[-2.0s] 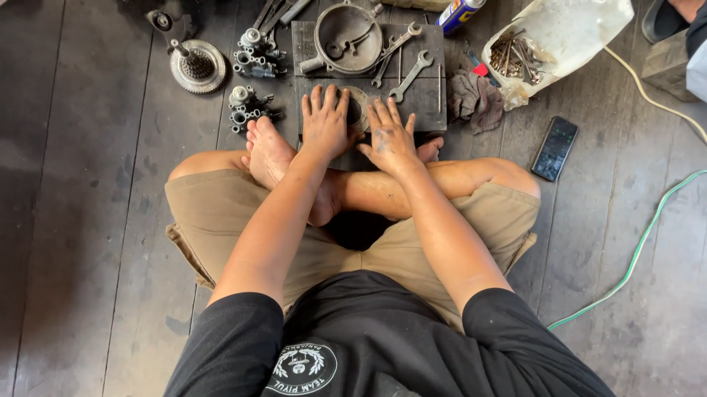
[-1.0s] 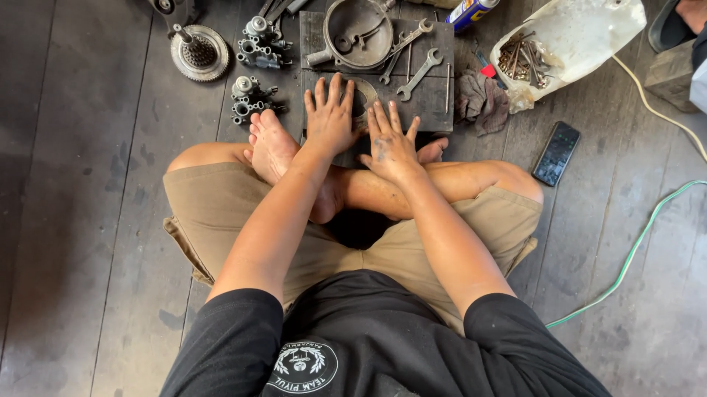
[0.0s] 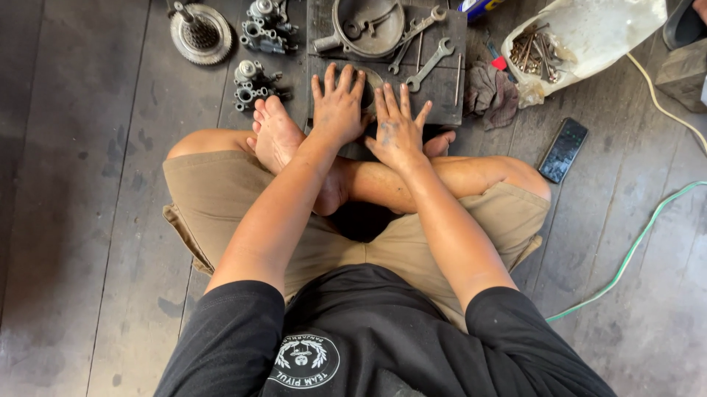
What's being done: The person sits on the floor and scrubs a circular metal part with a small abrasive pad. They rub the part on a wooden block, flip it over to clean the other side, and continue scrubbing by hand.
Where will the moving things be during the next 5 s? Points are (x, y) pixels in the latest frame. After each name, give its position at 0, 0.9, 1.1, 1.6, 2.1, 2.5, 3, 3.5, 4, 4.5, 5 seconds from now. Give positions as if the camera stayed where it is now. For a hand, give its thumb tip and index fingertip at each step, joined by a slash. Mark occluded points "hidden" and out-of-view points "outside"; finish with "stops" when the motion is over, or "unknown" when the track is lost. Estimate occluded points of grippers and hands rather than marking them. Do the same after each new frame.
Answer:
small abrasive pad: hidden (403, 96) (399, 99) (398, 89) (399, 93) (404, 93) (409, 96) (409, 102) (408, 87) (404, 96) (388, 97)
right hand: (370, 140)/(381, 90) (373, 141)/(377, 95) (375, 146)/(375, 99) (376, 142)/(380, 92) (372, 151)/(378, 101) (376, 140)/(384, 89) (376, 140)/(388, 91) (384, 137)/(388, 96) (381, 138)/(384, 95) (401, 111)/(407, 79) (402, 120)/(387, 93)

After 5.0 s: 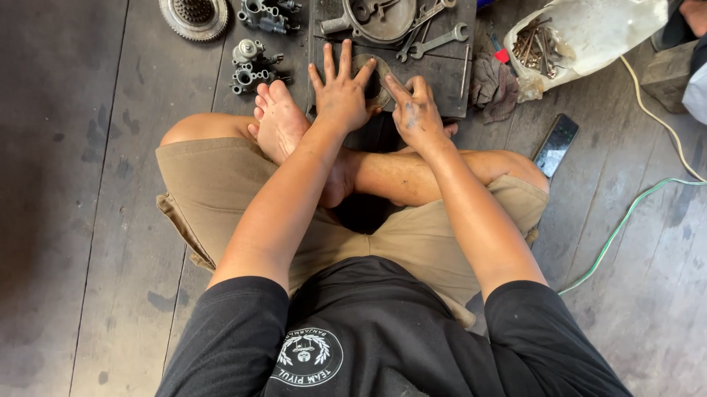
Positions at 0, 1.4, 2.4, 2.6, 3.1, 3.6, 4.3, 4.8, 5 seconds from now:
small abrasive pad: (388, 82) (387, 96) (385, 77) (381, 80) (383, 76) (385, 100) stops
left hand: (373, 108)/(370, 58) (371, 109)/(366, 55) (363, 103)/(369, 55) (368, 105)/(368, 56) (365, 100)/(366, 51) (361, 104)/(366, 52) (358, 103)/(369, 53) (363, 107)/(371, 54) (366, 110)/(369, 56)
right hand: (402, 106)/(387, 77) (393, 115)/(388, 84) (387, 96)/(388, 65) (383, 99)/(383, 66) (383, 98)/(386, 62) (387, 123)/(389, 83) (387, 119)/(397, 80) (381, 116)/(391, 71) (377, 116)/(389, 77)

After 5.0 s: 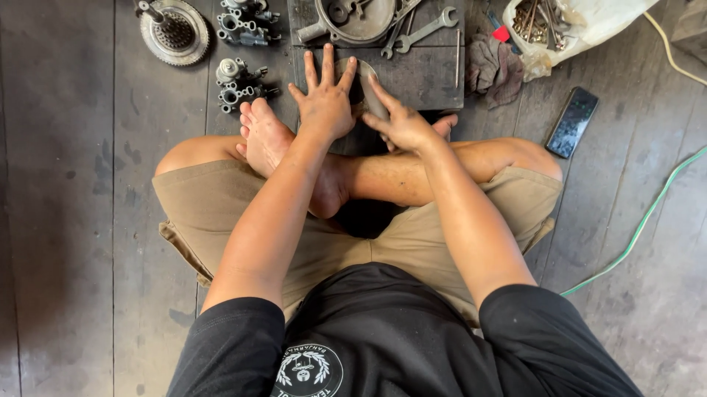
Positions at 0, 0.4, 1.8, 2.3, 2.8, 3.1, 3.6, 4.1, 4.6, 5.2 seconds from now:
circular metal ring part: (353, 87) (352, 85) (347, 84) (346, 83) (349, 84) (345, 81) (346, 77) (341, 77) (346, 102) (335, 114)
small abrasive pad: (373, 97) (372, 96) (374, 101) (392, 99) (380, 86) (376, 92) (376, 95) (404, 66) (372, 105) (353, 110)
left hand: (353, 114)/(350, 58) (349, 112)/(351, 58) (351, 114)/(345, 56) (353, 114)/(347, 54) (357, 107)/(349, 56) (355, 103)/(353, 59) (353, 105)/(352, 56) (349, 103)/(354, 50) (356, 100)/(352, 72) (322, 95)/(331, 87)
right hand: (363, 120)/(372, 77) (366, 124)/(374, 70) (379, 122)/(375, 82) (401, 102)/(389, 86) (378, 100)/(374, 67) (388, 102)/(372, 88) (381, 108)/(362, 99) (407, 78)/(397, 52) (370, 117)/(368, 86) (347, 115)/(338, 94)

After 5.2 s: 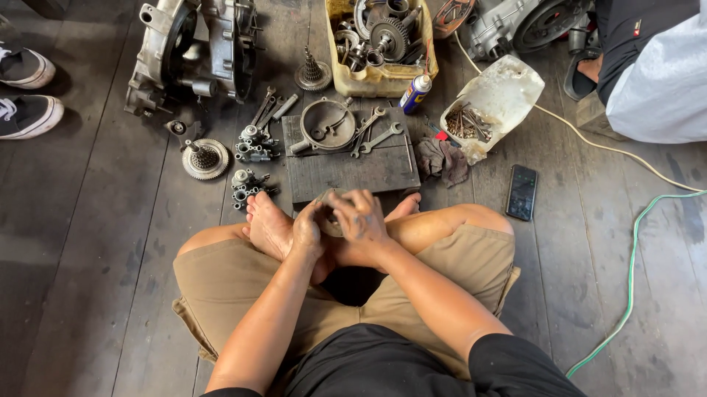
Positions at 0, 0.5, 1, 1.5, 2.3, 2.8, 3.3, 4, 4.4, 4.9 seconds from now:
circular metal ring part: (330, 214) (336, 200) (339, 198) (337, 200) (336, 205) (339, 201) (339, 204) (340, 206) (338, 197) (338, 206)
small abrasive pad: (340, 205) (333, 193) (334, 196) (343, 195) (340, 195) (334, 205) (336, 205) (337, 206) (335, 196) (332, 201)
left hand: (319, 200)/(325, 194) (326, 196)/(330, 181) (340, 214)/(334, 185) (335, 217)/(334, 189) (342, 224)/(342, 204) (345, 223)/(346, 202) (344, 226)/(344, 206) (340, 222)/(340, 198) (336, 213)/(339, 196) (348, 224)/(346, 198)
right hand: (336, 209)/(327, 195) (336, 204)/(329, 188) (341, 199)/(334, 182) (343, 202)/(334, 186) (339, 204)/(332, 192) (335, 214)/(327, 201) (339, 213)/(328, 202) (342, 207)/(333, 195) stops

